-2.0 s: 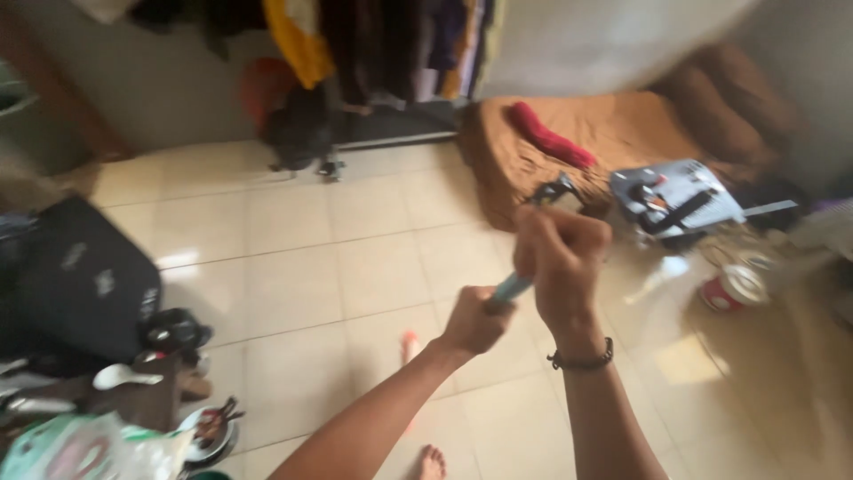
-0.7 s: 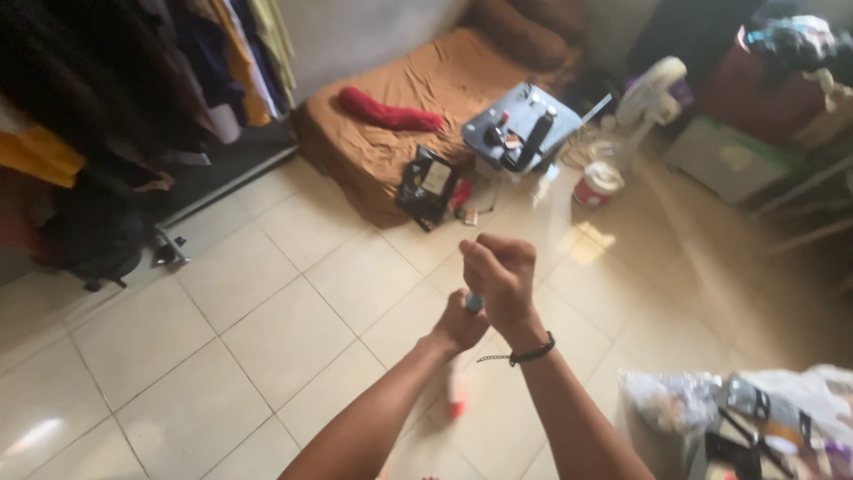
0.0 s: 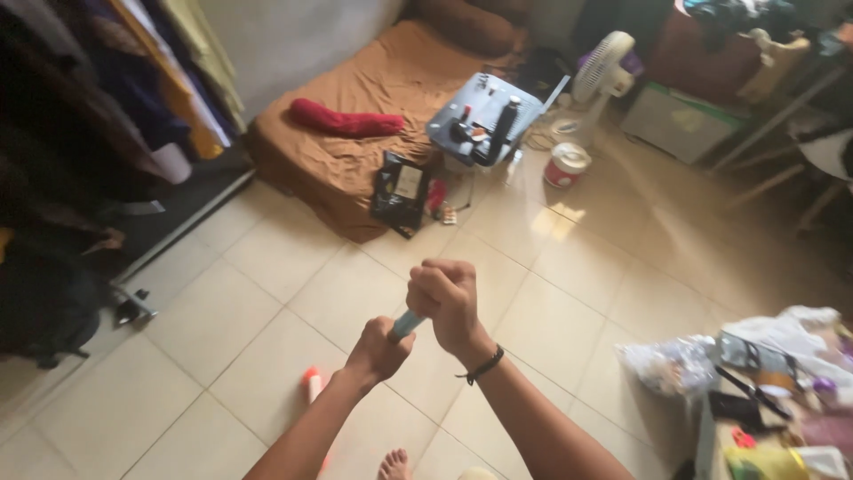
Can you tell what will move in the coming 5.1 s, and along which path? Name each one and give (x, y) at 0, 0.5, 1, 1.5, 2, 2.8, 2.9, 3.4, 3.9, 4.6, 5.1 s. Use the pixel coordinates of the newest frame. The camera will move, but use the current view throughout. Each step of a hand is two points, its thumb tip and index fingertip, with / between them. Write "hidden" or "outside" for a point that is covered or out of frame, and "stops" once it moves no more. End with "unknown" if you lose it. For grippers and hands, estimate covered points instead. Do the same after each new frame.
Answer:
mop with blue grip and red-white head: (369, 363) (378, 317) (443, 270) (433, 264) (587, 187) (719, 197) (732, 191) (793, 175) (844, 148) (842, 76) outside
left hand: (408, 333)/(397, 348) (431, 286)/(420, 296) (472, 251)/(463, 260) (471, 262)/(461, 263) (637, 204)/(612, 216) (759, 224)/(745, 228) (772, 217)/(764, 217) (800, 201)/(803, 205) outside (850, 109)/(847, 112) outside
right hand: (417, 271)/(442, 297) (460, 198)/(452, 209) (502, 165)/(502, 186) (526, 166)/(519, 175) (673, 75)/(663, 111) outside/(836, 145) outside/(849, 136) outside outside outside outside

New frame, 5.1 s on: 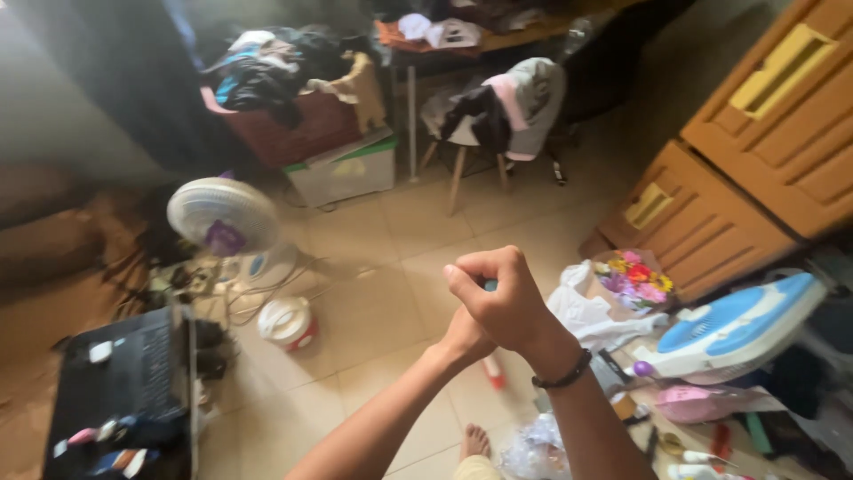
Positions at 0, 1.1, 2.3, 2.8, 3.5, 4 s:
mop with blue grip and red-white head: (477, 327) (483, 311) outside outside outside hidden
left hand: (512, 310)/(507, 291) (498, 293)/(496, 285) outside outside outside outside
right hand: (449, 272)/(476, 292) (479, 263)/(512, 281) outside outside unknown

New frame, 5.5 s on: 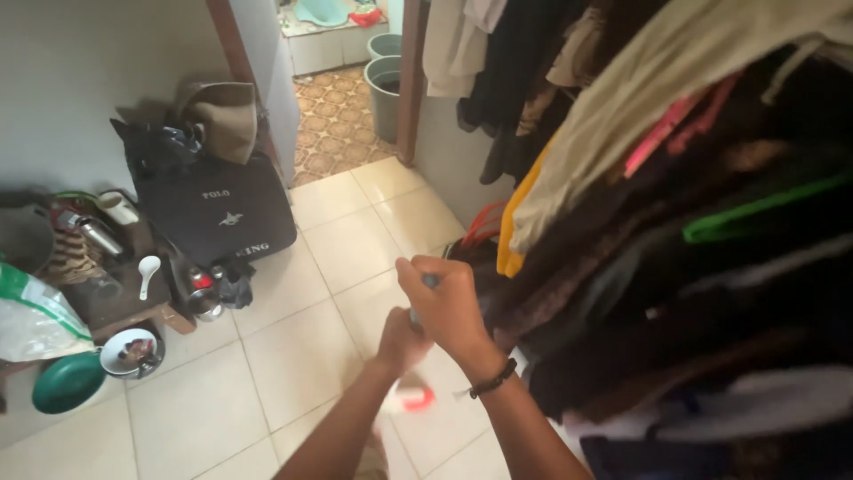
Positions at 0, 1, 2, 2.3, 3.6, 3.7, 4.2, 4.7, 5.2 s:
mop with blue grip and red-white head: (405, 339) (371, 140) (386, 94) (378, 87) outside outside outside outside outside
left hand: (438, 325)/(433, 331) (392, 146)/(382, 144) (401, 101)/(396, 107) (385, 80)/(381, 82) outside outside outside outside outside
right hand: (401, 269)/(415, 297) (373, 116)/(376, 119) (385, 49)/(392, 60) (350, 14)/(362, 32) (26, 373)/(18, 451) (8, 412)/outside outside outside outside

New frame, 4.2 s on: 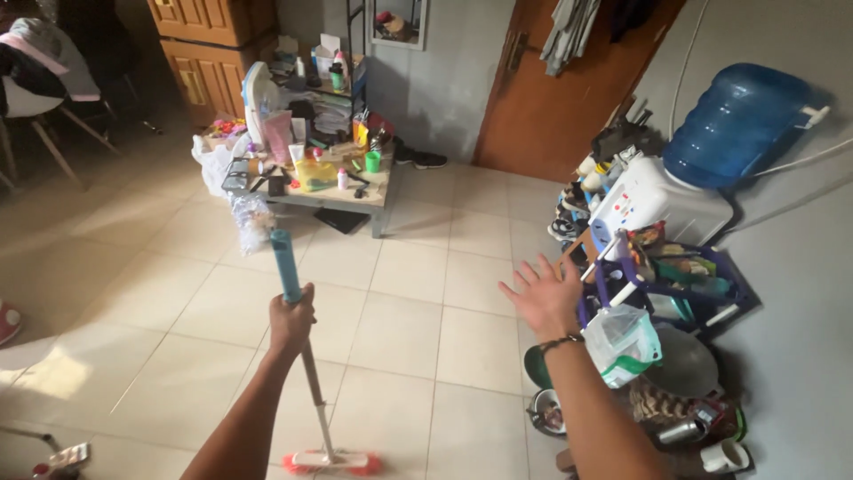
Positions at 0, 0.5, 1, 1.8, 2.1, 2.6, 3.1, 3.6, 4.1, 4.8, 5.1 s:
mop with blue grip and red-white head: (307, 357) (295, 339) (220, 334) (153, 323) (139, 322) (136, 326) (190, 265) (202, 204) (189, 196) (122, 202) (120, 208)
left hand: (311, 285)/(312, 306) (293, 269)/(295, 291) (183, 266)/(189, 279) (96, 277)/(108, 288) (91, 281)/(99, 293) (93, 282)/(102, 287) (124, 224)/(127, 229) (154, 167)/(161, 170) (160, 164)/(170, 165) (58, 166)/(76, 180) (65, 175)/(81, 188)
right hand: (567, 255)/(532, 254) (526, 232)/(496, 233) (437, 184)/(410, 189) (243, 153)/(212, 168) (219, 154)/(189, 169) (307, 122)/(278, 125) (400, 102)/(378, 107) (370, 86)/(346, 94) (280, 87)/(257, 98) (182, 80)/(157, 97) (168, 94)/(140, 110)

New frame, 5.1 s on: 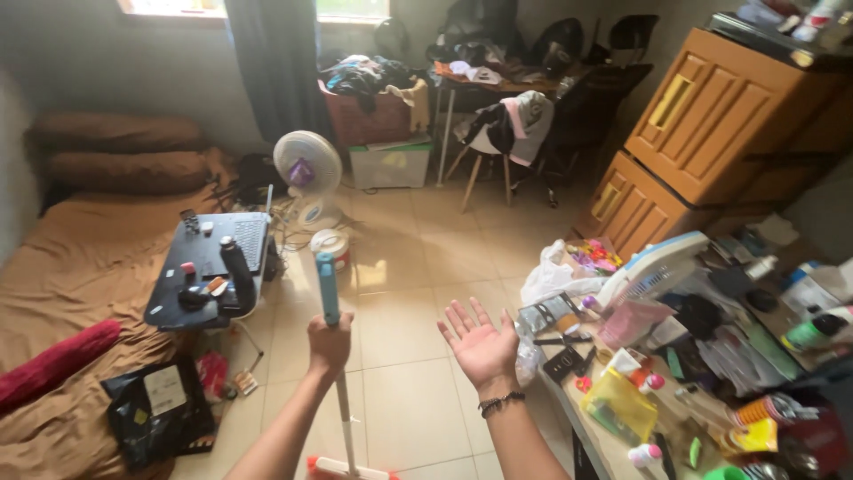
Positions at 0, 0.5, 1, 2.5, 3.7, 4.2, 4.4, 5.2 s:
mop with blue grip and red-white head: (340, 377) (341, 376) (398, 382) outside outside outside outside outside
left hand: (347, 312)/(343, 332) (350, 313)/(347, 332) (424, 319)/(416, 337) outside outside outside outside outside
right hand: (505, 311)/(470, 297) (523, 315)/(486, 297) (688, 399)/(639, 358) unknown

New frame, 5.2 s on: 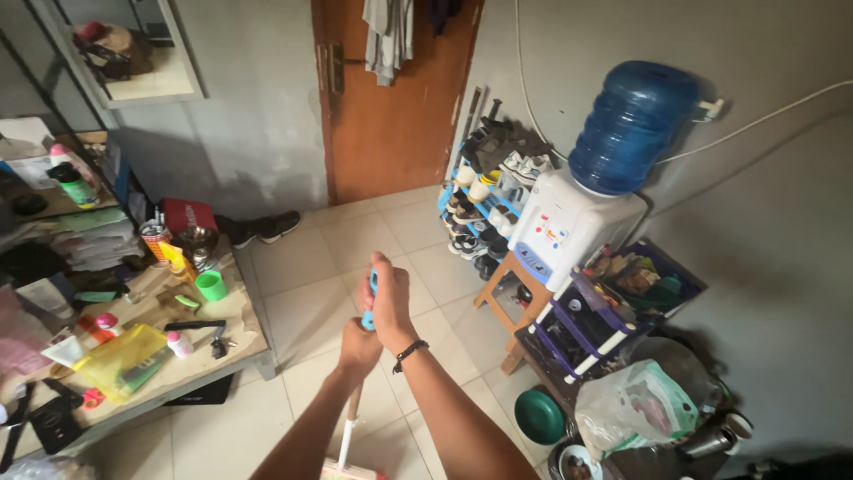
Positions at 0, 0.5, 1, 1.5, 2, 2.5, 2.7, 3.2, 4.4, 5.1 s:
mop with blue grip and red-white head: (357, 380) (351, 383) (352, 383) (350, 391) (332, 418) outside outside outside outside outside
left hand: (388, 326)/(381, 335) (389, 324)/(379, 337) (379, 327)/(370, 346) (382, 328)/(374, 345) (349, 350)/(344, 362) outside outside outside outside outside
right hand: (377, 255)/(372, 284) (379, 252)/(372, 285) (417, 206)/(381, 253) (389, 204)/(376, 269) (322, 229)/(330, 302) outside outside unknown

